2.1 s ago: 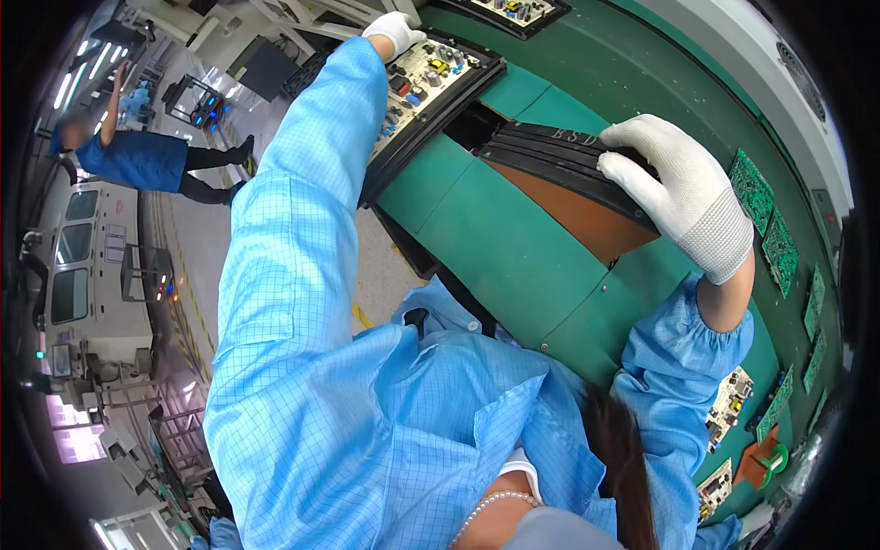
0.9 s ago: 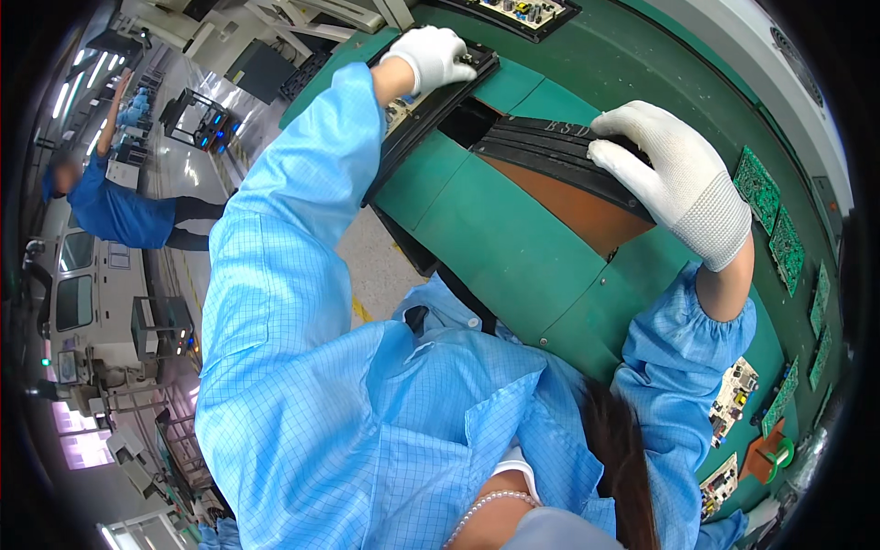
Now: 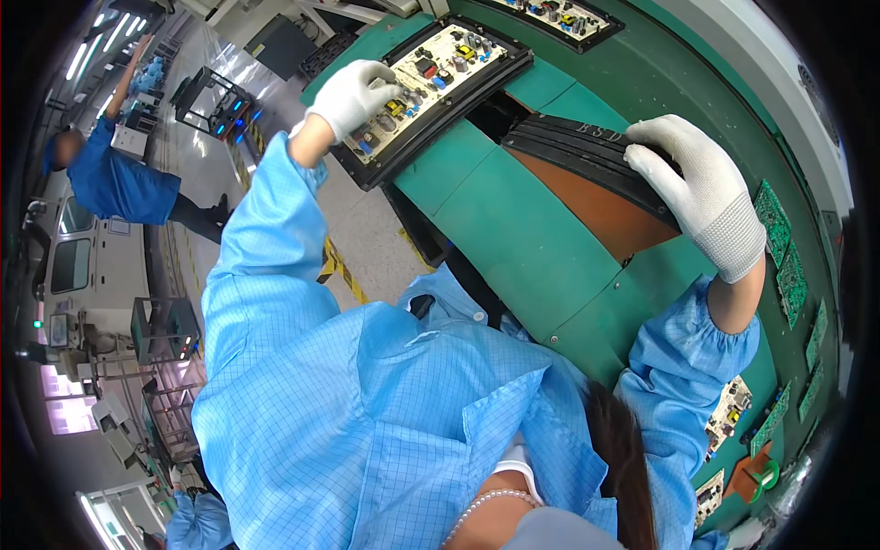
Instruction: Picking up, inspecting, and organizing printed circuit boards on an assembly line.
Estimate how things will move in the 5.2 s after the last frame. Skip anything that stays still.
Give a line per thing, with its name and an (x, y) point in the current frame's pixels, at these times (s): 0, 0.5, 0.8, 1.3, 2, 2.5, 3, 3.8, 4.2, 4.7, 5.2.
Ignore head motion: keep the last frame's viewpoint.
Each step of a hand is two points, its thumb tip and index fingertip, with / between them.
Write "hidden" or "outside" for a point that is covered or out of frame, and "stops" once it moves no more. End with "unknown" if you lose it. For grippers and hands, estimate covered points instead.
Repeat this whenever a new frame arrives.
green and cream circuit board: (419, 85) (420, 82) (422, 79) (435, 58) (641, 112) (673, 150) (630, 108) (623, 111) (597, 88) (609, 98) (741, 79)
left hand: (398, 90)/(391, 80) (400, 99)/(390, 89) (398, 95)/(389, 86) (376, 70)/(380, 56) (516, 38)/(521, 16) (617, 128)/(656, 101) (560, 112)/(555, 78) (576, 117)/(584, 80) (506, 133)/(521, 103) (469, 51)/(501, 23) (354, 133)/(364, 131)

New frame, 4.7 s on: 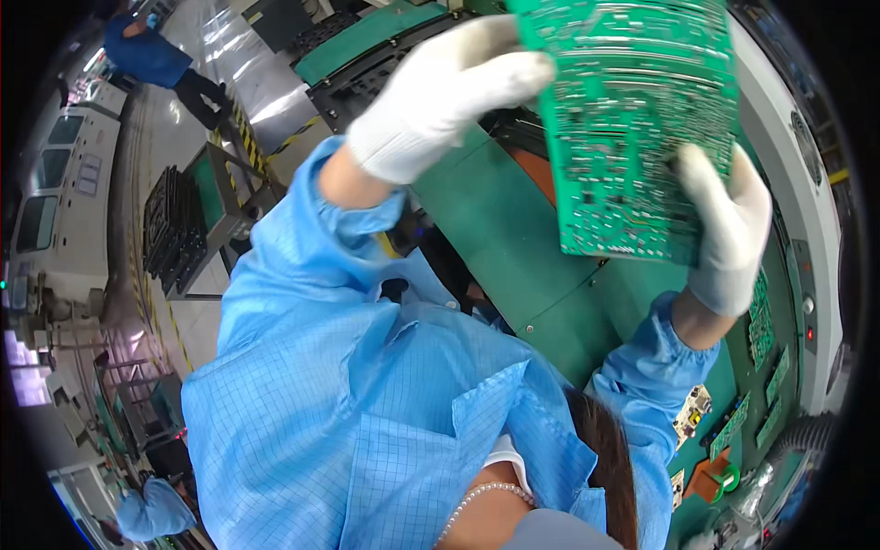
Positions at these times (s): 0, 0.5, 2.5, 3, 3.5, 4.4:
green and cream circuit board: (635, 117) (735, 120) hidden hidden (648, 15) (598, 24)
black circuit board carrier tray: (371, 80) (417, 82) (133, 210) (147, 223) (148, 189) (167, 98)
left hand: (520, 50)/(544, 33) (351, 111)/(360, 111) (131, 227)/(133, 225) (147, 236)/(151, 232) (148, 196)/(163, 203) (429, 60)/(430, 56)
right hand: (694, 160)/(679, 130) (763, 183)/(778, 143) unknown

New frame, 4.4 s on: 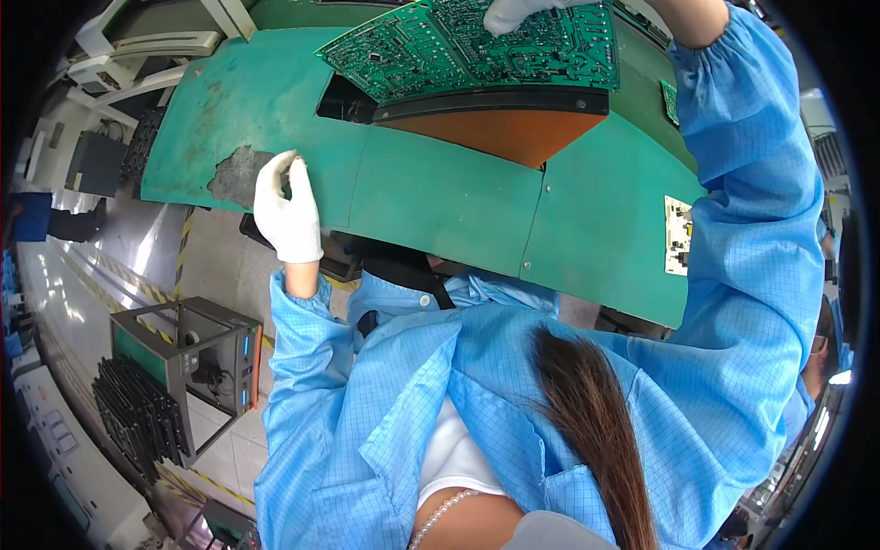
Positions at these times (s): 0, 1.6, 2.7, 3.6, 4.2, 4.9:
green and cream circuit board: (481, 48) (531, 186) (521, 221) (594, 91) (652, 173) (652, 173)
green and cream circuit board: (416, 30) (416, 30) (416, 30) (486, 54) (496, 45) (286, 203)
black circuit board carrier tray: (417, 36) (417, 36) (417, 36) (480, 57) (491, 54) (295, 206)
small green circuit board: hidden (704, 187) (684, 203) stops
left hand: (296, 163)/(292, 156) (517, 196)/(526, 175) (521, 234)/(515, 207) (425, 39)/(434, 49) (466, 34)/(474, 35) (284, 246)/(272, 220)
right hand: (500, 35)/(510, 4) (741, 167)/(728, 156) (704, 206)/(663, 138) (612, 94)/(608, 93) (709, 137)/(695, 105) (752, 282)/(730, 228)

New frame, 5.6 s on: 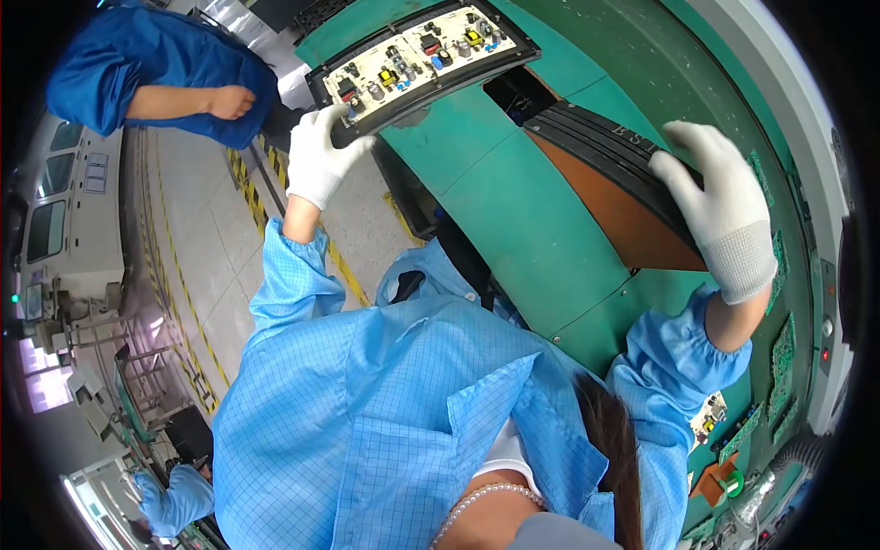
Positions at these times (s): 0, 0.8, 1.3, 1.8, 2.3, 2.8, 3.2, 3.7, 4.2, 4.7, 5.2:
left hand: (366, 140)/(345, 110) (326, 100)/(317, 96) (328, 85)/(315, 69) (327, 67)/(312, 54) (361, 39)/(359, 27) (408, 23)/(392, 16) (445, 94)/(435, 68) (492, 62)/(494, 26) (498, 43)/(492, 19) outside outside

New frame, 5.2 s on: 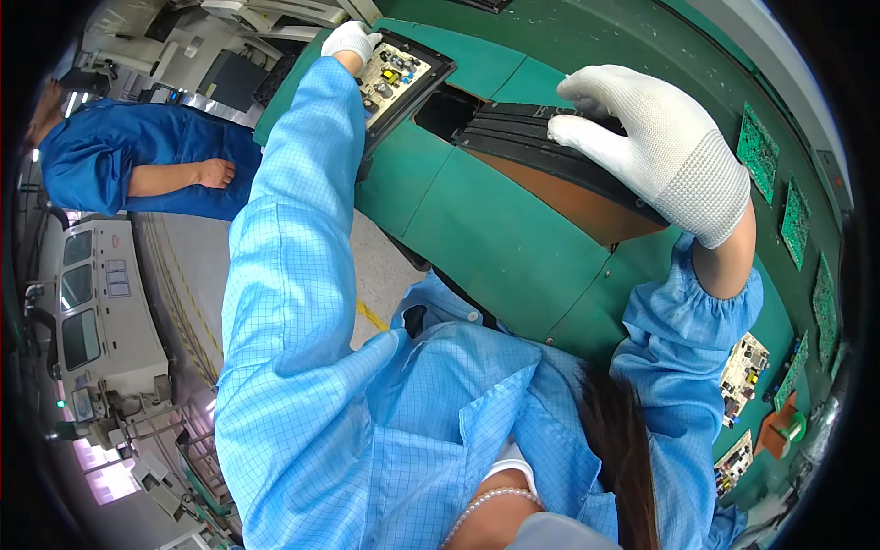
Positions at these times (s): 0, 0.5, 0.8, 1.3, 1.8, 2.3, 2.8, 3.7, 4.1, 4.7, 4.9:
green and cream circuit board: (385, 80) (385, 80) (385, 80) (359, 101) (343, 95) (352, 76) (508, 103) (570, 83) (452, 84) (505, 65) (543, 88)
left hand: (382, 38)/(368, 35) (399, 45)/(389, 36) (402, 43)/(387, 37) (380, 106)/(367, 98) (378, 81)/(366, 76) (277, 67)/(315, 36) (478, 182)/(492, 81) (517, 99)/(536, 56) (392, 143)/(384, 109) (396, 129)/(410, 109) (428, 178)/(433, 159)
right hand: (570, 128)/(580, 92) (567, 126)/(580, 89) (566, 126)/(579, 91) (570, 127)/(580, 90) (572, 126)/(581, 93) (547, 75)/outside (537, 81)/(563, 21) unknown

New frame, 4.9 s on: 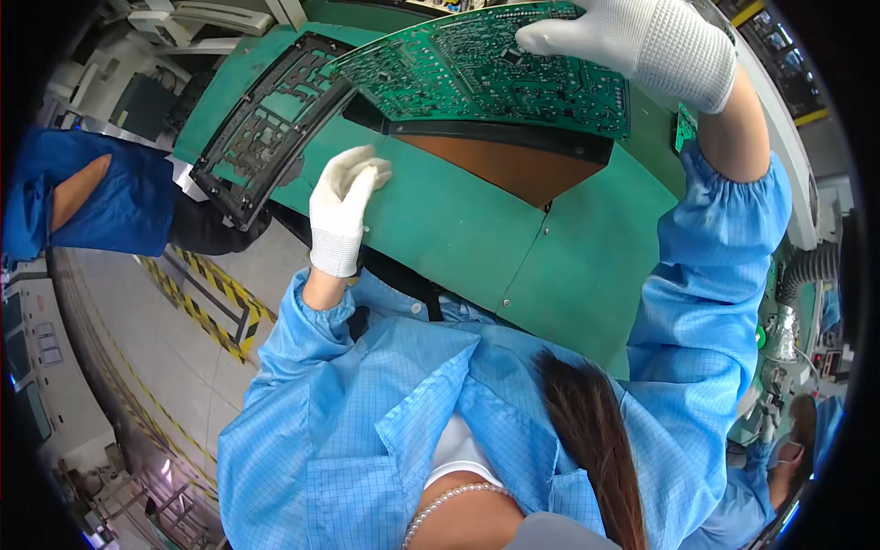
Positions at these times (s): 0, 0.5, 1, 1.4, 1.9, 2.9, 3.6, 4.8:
green and cream circuit board: (488, 69) (487, 61) (487, 64) (490, 64) (485, 66) (495, 60) (484, 71) (477, 190)
right hand: (524, 36)/(526, 4) (529, 21)/(549, 3) (537, 47)/(557, 24) (534, 33)/(553, 12) (522, 27)/outside (531, 24)/(548, 3) (505, 17)/outside (647, 261)/(661, 225)

